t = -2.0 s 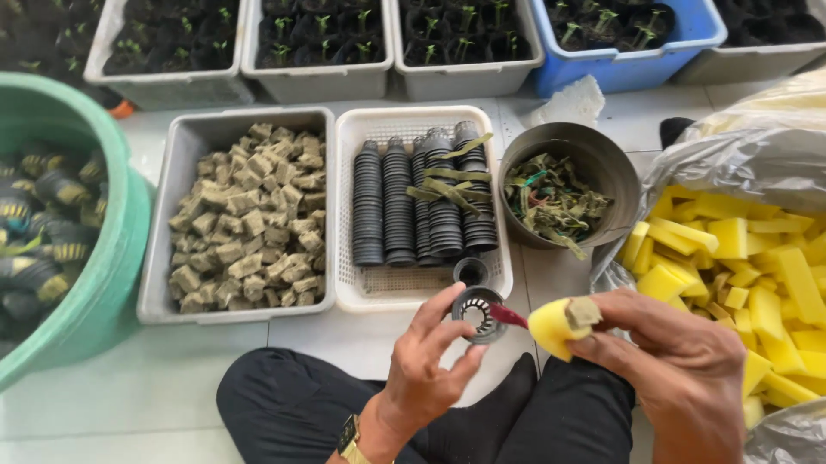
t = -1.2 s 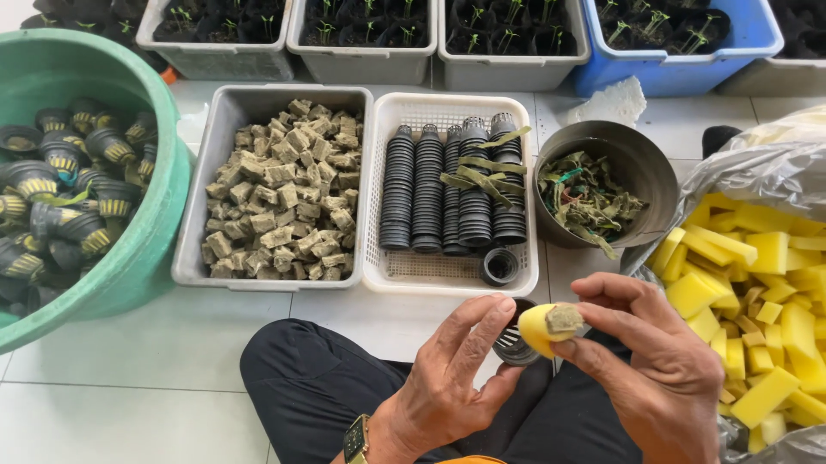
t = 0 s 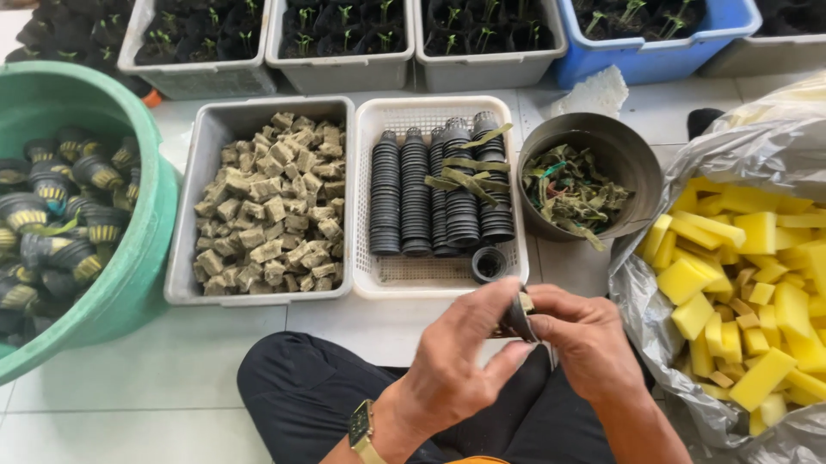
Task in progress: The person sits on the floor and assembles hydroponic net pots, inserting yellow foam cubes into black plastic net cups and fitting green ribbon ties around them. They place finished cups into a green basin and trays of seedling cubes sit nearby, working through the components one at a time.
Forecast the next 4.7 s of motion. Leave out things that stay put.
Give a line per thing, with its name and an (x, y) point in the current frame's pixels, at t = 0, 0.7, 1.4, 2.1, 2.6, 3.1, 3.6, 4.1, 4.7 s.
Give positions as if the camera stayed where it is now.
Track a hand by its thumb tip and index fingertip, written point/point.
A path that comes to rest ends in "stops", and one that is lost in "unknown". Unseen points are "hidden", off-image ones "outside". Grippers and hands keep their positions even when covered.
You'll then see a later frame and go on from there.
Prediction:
black plastic net cup: (516, 316) (549, 307) (527, 317) (527, 335) (497, 350) (485, 345) (480, 344) (464, 346) (465, 356)
yellow foam plug with rockwool cube and red wick: (523, 308) (539, 312) (514, 323) (511, 338) (494, 347) (480, 343) (479, 344) (461, 346) hidden
left hand: (527, 354)/(520, 286) (510, 319)/(502, 305) (514, 347)/(504, 293) (519, 369)/(511, 312) (489, 360)/(499, 317) (486, 350)/(487, 304) (486, 349)/(484, 310) (473, 375)/(477, 323) (468, 361)/(474, 321)
right hand: (528, 323)/(515, 304) (568, 315)/(550, 301) (547, 327)/(534, 308) (528, 345)/(518, 324) (499, 353)/(501, 349) (497, 353)/(497, 342) (480, 364)/(485, 348) (487, 406)/(487, 356) (442, 410)/(461, 353)

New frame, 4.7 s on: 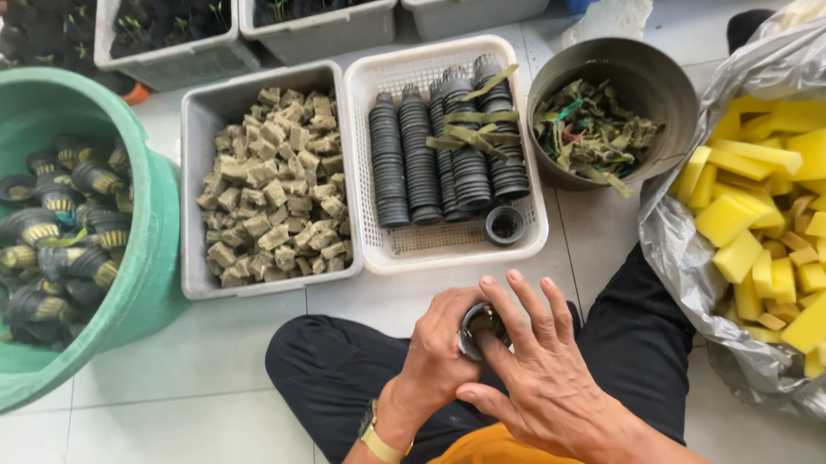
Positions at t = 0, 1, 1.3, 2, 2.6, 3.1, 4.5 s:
black plastic net cup: (481, 331) (478, 324) (486, 329) (533, 284) (537, 310) (549, 325) (503, 319)
yellow foam plug with rockwool cube and red wick: hidden (476, 326) (481, 335) (523, 295) (518, 310) (524, 325) (492, 317)
left hand: (486, 335)/(488, 295) (490, 344)/(487, 298) (465, 376)/(506, 281) (496, 329)/(498, 281) (501, 319)/(516, 293) (524, 347)/(523, 309) (460, 312)/(488, 296)
right hand: (462, 389)/(478, 328) (487, 394)/(483, 313) (515, 374)/(501, 333) (556, 300)/(541, 287) (539, 374)/(537, 307) (530, 359)/(526, 324) (513, 360)/(499, 331)

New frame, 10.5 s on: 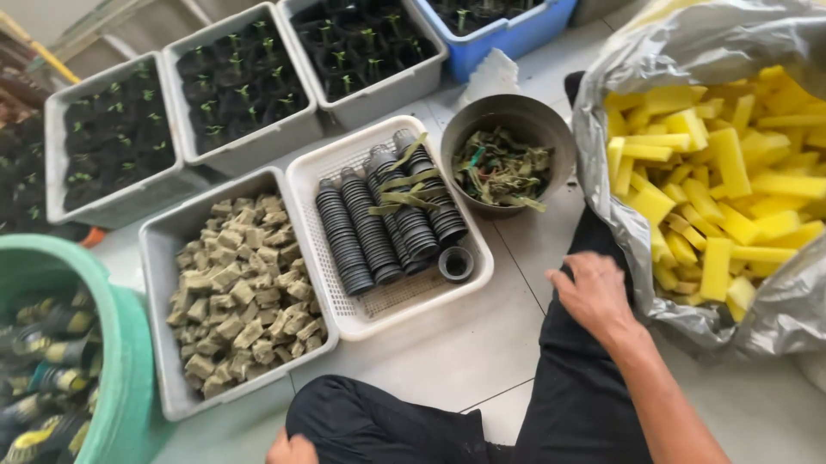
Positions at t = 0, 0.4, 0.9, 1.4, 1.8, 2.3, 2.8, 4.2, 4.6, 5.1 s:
left hand: (303, 426)/(294, 416) (463, 376)/(459, 356) (477, 382)/(470, 357) (473, 363)/(463, 343) (469, 379)/(464, 346) (464, 381)/(454, 354) (461, 380)/(450, 361) (460, 379)/(451, 358) stops
right hand: (549, 276)/(565, 258) (450, 335)/(428, 342) (448, 370)/(444, 350) (446, 363)/(448, 336) (449, 369)/(434, 346) (455, 377)/(429, 357) stops

